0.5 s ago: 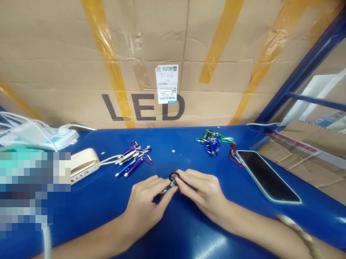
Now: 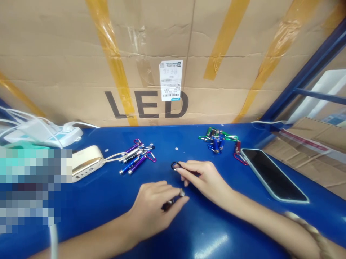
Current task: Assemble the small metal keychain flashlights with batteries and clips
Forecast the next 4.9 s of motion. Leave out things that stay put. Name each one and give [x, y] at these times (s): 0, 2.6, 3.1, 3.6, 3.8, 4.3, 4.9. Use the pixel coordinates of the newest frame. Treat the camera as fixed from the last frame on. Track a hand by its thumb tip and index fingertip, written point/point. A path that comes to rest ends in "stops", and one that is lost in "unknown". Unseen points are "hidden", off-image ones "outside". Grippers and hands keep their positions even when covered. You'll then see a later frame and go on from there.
black keychain flashlight: [172, 201] [329, 200] hidden hidden hidden [234, 214] [171, 180]
black carabiner clip: [177, 167] [193, 160] stops
small metal end cap: [182, 194] hidden hidden [315, 252] [315, 252] [264, 208] [186, 158]
small open cardboard box: [316, 158] outside outside outside outside outside outside
left hand: [186, 198]/[181, 205] [332, 211]/[312, 204] outside/[342, 194] outside/[337, 173] outside [261, 185]/[263, 198] [182, 181]/[189, 170]
right hand: [179, 170]/[177, 178] [320, 193]/[297, 177] outside unknown

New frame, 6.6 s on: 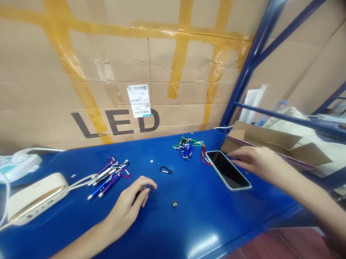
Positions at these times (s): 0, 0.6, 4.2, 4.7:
left hand: [148, 187]/[156, 188] [151, 196]/[151, 198] [145, 188]/[143, 193] [145, 188]/[143, 192]

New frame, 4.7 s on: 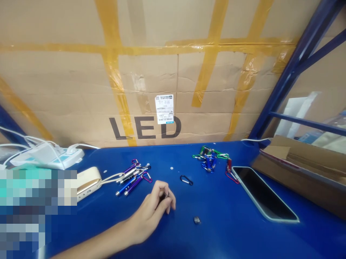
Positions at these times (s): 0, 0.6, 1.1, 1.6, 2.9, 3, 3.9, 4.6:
black keychain flashlight: [163, 197] [162, 198] [166, 201] [165, 200] [153, 192] [154, 196] [160, 204] [160, 203]
small metal end cap: [197, 220] [197, 220] [197, 220] [197, 220] [161, 187] [162, 191] [167, 199] [163, 205]
silver button battery: hidden [194, 171] [172, 200] hidden hidden hidden hidden hidden
left hand: [168, 194]/[166, 198] [168, 197]/[168, 196] [173, 203]/[170, 204] [169, 200]/[169, 200] [157, 196]/[160, 201] [158, 199]/[160, 202] [163, 209]/[164, 208] [162, 205]/[165, 205]

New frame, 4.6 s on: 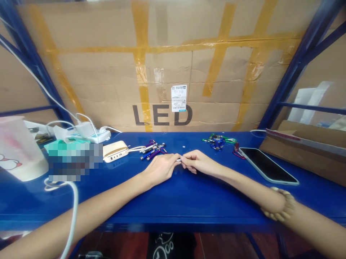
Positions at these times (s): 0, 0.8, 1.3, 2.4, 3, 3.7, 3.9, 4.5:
black keychain flashlight: [177, 160] [169, 146] [170, 151] [171, 154] [175, 159] [172, 153] [173, 151] [174, 159]
black carabiner clip: hidden [194, 154] [187, 155] [184, 156] [180, 150] [174, 156] [177, 153] hidden
small metal end cap: [180, 160] [171, 143] [171, 147] [173, 150] [178, 155] hidden hidden hidden
left hand: [179, 160]/[181, 163] [173, 143]/[174, 151] [181, 149]/[176, 156] [180, 151]/[173, 157] [181, 159]/[176, 162] [174, 159]/[176, 155] [175, 157]/[178, 151] [180, 161]/[176, 161]
right hand: [177, 159]/[186, 168] [191, 152]/[193, 155] [183, 158]/[183, 156] [181, 156]/[180, 161] [181, 151]/[176, 152] [180, 161]/[174, 144] [179, 156]/[173, 149] [178, 159]/[173, 159]

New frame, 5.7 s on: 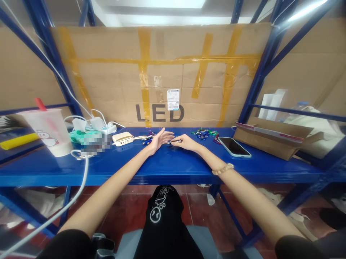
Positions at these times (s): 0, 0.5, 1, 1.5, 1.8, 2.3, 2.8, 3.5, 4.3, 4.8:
left hand: [164, 126]/[175, 134] [164, 126]/[175, 132] [163, 126]/[173, 132] [162, 126]/[171, 131] [162, 125]/[172, 131] [162, 125]/[172, 131] [163, 125]/[172, 132] [163, 126]/[172, 132] [163, 126]/[172, 132] [173, 138]/[173, 137]

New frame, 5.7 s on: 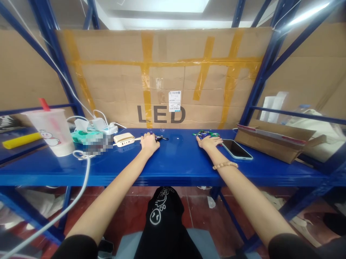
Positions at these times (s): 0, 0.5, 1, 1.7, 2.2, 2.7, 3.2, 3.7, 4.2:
left hand: [160, 139]/[158, 137] [162, 137]/[163, 138] [162, 137]/[163, 139] [168, 142]/[170, 143] [168, 138]/[168, 141] [170, 138]/[170, 140] [171, 140]/[171, 141] [173, 140]/[173, 140] [165, 129]/[173, 132]
right hand: [197, 136]/[210, 135] [200, 138]/[205, 136] [199, 137]/[203, 136] [198, 136]/[204, 137] [199, 135]/[202, 133] [179, 136]/[175, 133] [176, 141]/[173, 142] [176, 141]/[178, 146] [177, 141]/[175, 144]

